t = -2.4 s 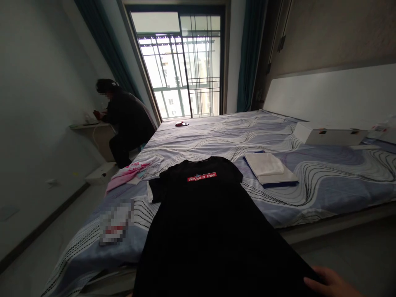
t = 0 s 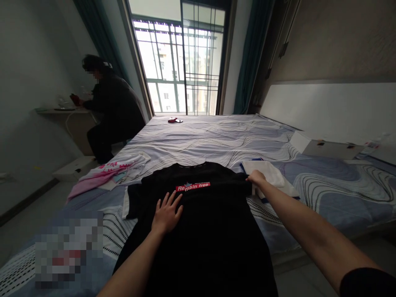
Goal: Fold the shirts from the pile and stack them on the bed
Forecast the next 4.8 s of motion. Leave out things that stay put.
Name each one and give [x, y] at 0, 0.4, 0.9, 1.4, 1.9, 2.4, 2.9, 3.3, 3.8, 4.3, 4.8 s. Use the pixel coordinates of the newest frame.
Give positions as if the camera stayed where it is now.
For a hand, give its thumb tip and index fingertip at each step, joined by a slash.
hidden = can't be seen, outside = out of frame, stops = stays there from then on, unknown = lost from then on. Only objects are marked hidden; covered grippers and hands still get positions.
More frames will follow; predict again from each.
black T-shirt with red logo: [196, 229] [196, 228] [195, 227] [196, 227] [192, 229] [186, 228] [184, 229] [187, 229] [191, 230] [192, 228] [191, 224]
right hand: [244, 178]/[249, 174] [216, 176]/[220, 169] [241, 194]/[232, 190] [223, 200]/[221, 184] [204, 185]/[209, 176] [201, 194]/[206, 183] [201, 194]/[206, 183] [200, 194]/[206, 183] [214, 189]/[212, 185] [202, 196]/[204, 192] [176, 180]/[175, 178]

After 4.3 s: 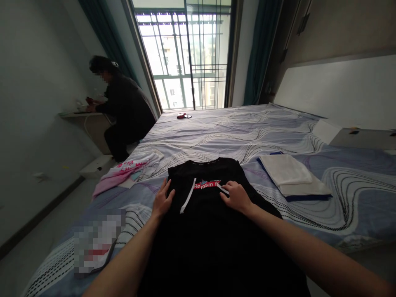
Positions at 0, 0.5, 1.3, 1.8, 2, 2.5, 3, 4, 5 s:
left hand: [173, 189]/[171, 179] [166, 190]/[167, 181] [165, 216]/[168, 207] [169, 217]/[170, 211] [166, 215]/[168, 213] [164, 215]/[166, 213] [164, 218]/[167, 216] [166, 217]/[174, 213] [165, 217]/[173, 212]
right hand: [220, 193]/[221, 189] [191, 177]/[190, 174] [182, 191]/[188, 194] [180, 198]/[191, 190] [184, 210]/[193, 197] [196, 185]/[197, 184] [198, 183]/[200, 177] [173, 212]/[176, 208] [194, 166]/[196, 159]

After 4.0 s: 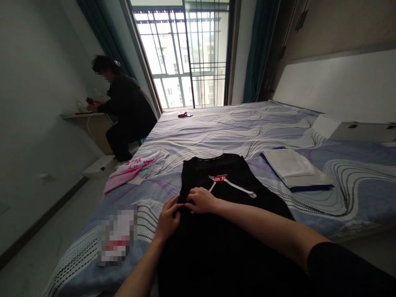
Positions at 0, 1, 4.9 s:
black T-shirt with red logo: [222, 221] [218, 214] [234, 243]
left hand: [179, 210]/[186, 205] [178, 209]/[186, 205] [128, 237]/[128, 248]
right hand: [186, 205]/[188, 201] [201, 162]/[203, 155] [320, 196]/[312, 199]

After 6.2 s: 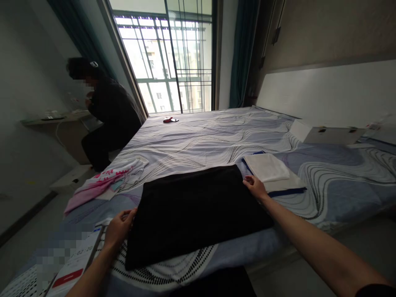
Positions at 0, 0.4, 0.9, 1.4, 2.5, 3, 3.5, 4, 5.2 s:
black T-shirt with red logo: [195, 211] [196, 211] [197, 215] [201, 243] [199, 232] [198, 234] [200, 240] [204, 251] [195, 212]
left hand: [137, 209]/[135, 214] [140, 243]/[140, 249] [129, 246]/[130, 250] [103, 292]/[96, 288] [153, 198]/[151, 189] [131, 246]/[139, 229] outside outside [195, 201]/[196, 189]
right hand: [244, 181]/[244, 177] [254, 209]/[256, 212] [262, 208]/[260, 209] [285, 244]/[281, 230] [231, 182]/[232, 173] [268, 218]/[257, 201] [281, 254]/[261, 247] [295, 252]/[283, 247] [200, 200]/[201, 184]

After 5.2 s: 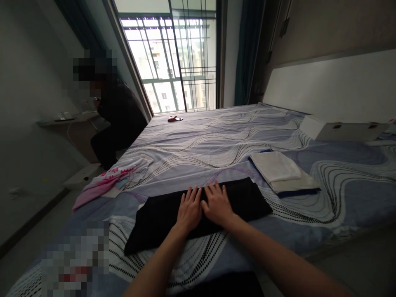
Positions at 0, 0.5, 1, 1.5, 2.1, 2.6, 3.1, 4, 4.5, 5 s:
left hand: [199, 201]/[200, 189] [162, 204]/[158, 196] [135, 231]/[136, 216] [143, 243]/[147, 228] [143, 242]/[147, 226] [133, 241]/[135, 232] [156, 202]/[152, 211] [188, 204]/[186, 192] [139, 222]/[139, 209] [121, 242]/[129, 226]
right hand: [204, 200]/[205, 184] [230, 191]/[233, 181] [261, 197]/[261, 187] [228, 212]/[227, 195] [178, 211]/[182, 195] [254, 197]/[257, 190] [244, 188]/[246, 189] [214, 200]/[216, 185] [243, 191]/[246, 181] [263, 227]/[272, 211]

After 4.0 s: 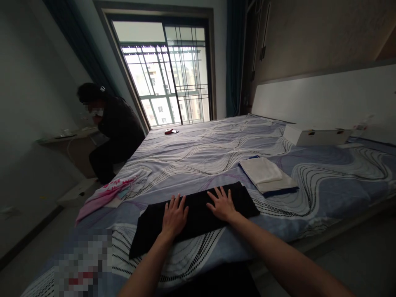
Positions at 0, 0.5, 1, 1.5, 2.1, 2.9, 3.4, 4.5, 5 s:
black T-shirt with red logo: [197, 214] [193, 216] [196, 215] [196, 214] [204, 208] [219, 206] [223, 204] [203, 222] [200, 227]
left hand: [185, 207]/[184, 197] [141, 227]/[141, 216] [125, 246]/[132, 231] [120, 249]/[130, 234] [125, 246]/[132, 232] [165, 230]/[165, 218] [209, 227]/[205, 210] [190, 216]/[188, 205] [190, 211]/[188, 202]
right hand: [208, 202]/[210, 189] [234, 193]/[236, 185] [251, 223]/[259, 209] [156, 258]/[157, 231] [158, 218]/[153, 208] [239, 191]/[240, 193] [247, 199]/[247, 198] [229, 202]/[226, 191] [193, 209]/[197, 198]

